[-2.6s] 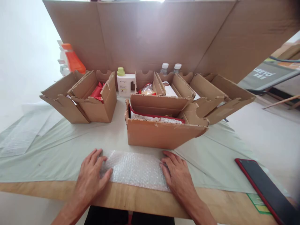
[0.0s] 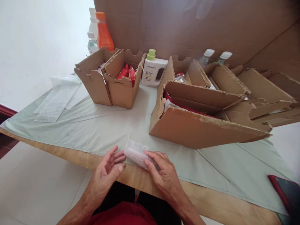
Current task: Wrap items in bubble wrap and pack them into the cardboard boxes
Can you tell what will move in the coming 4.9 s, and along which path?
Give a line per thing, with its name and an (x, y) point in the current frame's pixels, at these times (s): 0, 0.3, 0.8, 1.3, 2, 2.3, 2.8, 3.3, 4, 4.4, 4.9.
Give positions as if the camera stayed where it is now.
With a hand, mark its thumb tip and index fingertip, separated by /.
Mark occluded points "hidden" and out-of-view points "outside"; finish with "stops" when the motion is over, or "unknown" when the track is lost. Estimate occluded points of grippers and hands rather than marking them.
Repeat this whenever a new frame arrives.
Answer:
cardboard box with maroon and white packet: (202, 119) (202, 119) (202, 119) (211, 123) (223, 116) (223, 116) (173, 136) (177, 130) (169, 113) (160, 104) (156, 78)
bubble wrap sheet: (138, 154) (136, 167) outside (194, 106) (159, 75) stops
left hand: (123, 161)/(118, 145) (134, 164)/(124, 143) (188, 128)/(200, 106) (187, 128)/(190, 122) (192, 117)/(211, 100) (157, 129)/(151, 106) (133, 146)/(127, 133) (140, 127)/(140, 112) (146, 124)/(142, 110) (138, 115)/(139, 105) (134, 115)/(134, 110)
right hand: (146, 158)/(141, 153) (149, 179)/(150, 153) outside (219, 101)/(212, 103) (232, 100)/(223, 102) (251, 146)/(250, 134) (198, 163)/(200, 142) (186, 165)/(191, 149) (174, 140)/(179, 134) (160, 134)/(170, 134) (153, 105)/(153, 109)

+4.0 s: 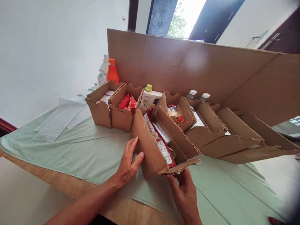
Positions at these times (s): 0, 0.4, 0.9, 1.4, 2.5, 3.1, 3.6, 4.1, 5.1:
cardboard box with maroon and white packet: (162, 144) (157, 136) (150, 101) stops
cardboard box with red snack packets: (126, 108) (126, 108) (126, 108) (125, 107) (152, 164) (162, 139) stops
bubble wrap sheet: (55, 123) (55, 123) (55, 123) (55, 123) (55, 123) (55, 123) (58, 116) (99, 163) (157, 184)
left hand: (141, 151)/(139, 137) (135, 142)/(136, 131) (131, 140)/(131, 135) (121, 135)/(121, 131) (117, 168)/(109, 150) (110, 161)/(112, 148) (60, 127)/(57, 125) (124, 180)/(126, 184) (128, 151)/(124, 138)
right hand: (167, 170)/(171, 163) (154, 162)/(163, 163) (148, 132)/(148, 135) (129, 119)/(130, 106) (160, 196)/(166, 180) (177, 180)/(178, 169) unknown

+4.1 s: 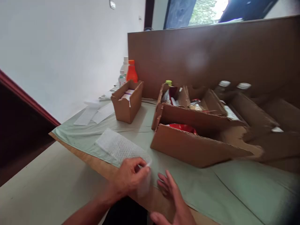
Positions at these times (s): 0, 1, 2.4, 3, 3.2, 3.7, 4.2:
bubble wrap sheet: (124, 152) (181, 181) (134, 164) (135, 148) (134, 153) (133, 155) (133, 158)
left hand: (148, 168)/(150, 173) (149, 145)/(144, 133) (121, 182)/(130, 153) (126, 155)/(128, 140) (125, 169)/(129, 153) (124, 169)/(129, 158) (125, 168)/(130, 156)
right hand: (159, 201)/(167, 170) (233, 179)/(226, 169) (142, 208)/(135, 192) (142, 172)/(136, 167) (140, 172)/(134, 172) (140, 175)/(135, 170) (140, 173)/(135, 167)

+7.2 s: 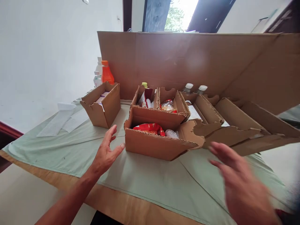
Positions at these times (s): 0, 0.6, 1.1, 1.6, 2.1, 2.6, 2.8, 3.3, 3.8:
cardboard box with red snack packets: (158, 134) (132, 150) (125, 140) (126, 135) (114, 120) (120, 107) (120, 105) stops
cardboard box with white and purple packs: (102, 105) (102, 105) (102, 105) (102, 105) (102, 105) (102, 105) (102, 105) (100, 102) (88, 128)
left hand: (124, 143)/(118, 126) (108, 161)/(107, 152) (100, 133)/(100, 123) (107, 143)/(109, 130) (99, 136)/(102, 133) (118, 132)/(119, 126) (121, 133)/(122, 125) (96, 173)/(101, 166) (59, 164)/(54, 153)
right hand: (202, 155)/(205, 140) (164, 175)/(158, 166) (144, 180)/(152, 161) (136, 163)/(135, 162) (124, 144)/(128, 148) (127, 133)/(125, 132) (128, 135)/(125, 131) (99, 111)/(98, 98) (98, 141)/(99, 149)

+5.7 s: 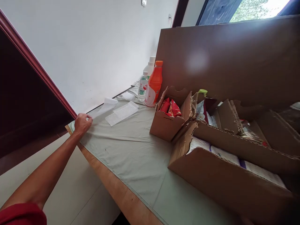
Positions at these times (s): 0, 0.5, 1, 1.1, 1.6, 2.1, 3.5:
bubble wrap sheet with curled end: (97, 114) (98, 124) (148, 222) outside outside outside outside
left hand: (93, 117)/(92, 117) (101, 125)/(97, 129) outside outside outside (176, 224)/(188, 215) outside/(195, 219)

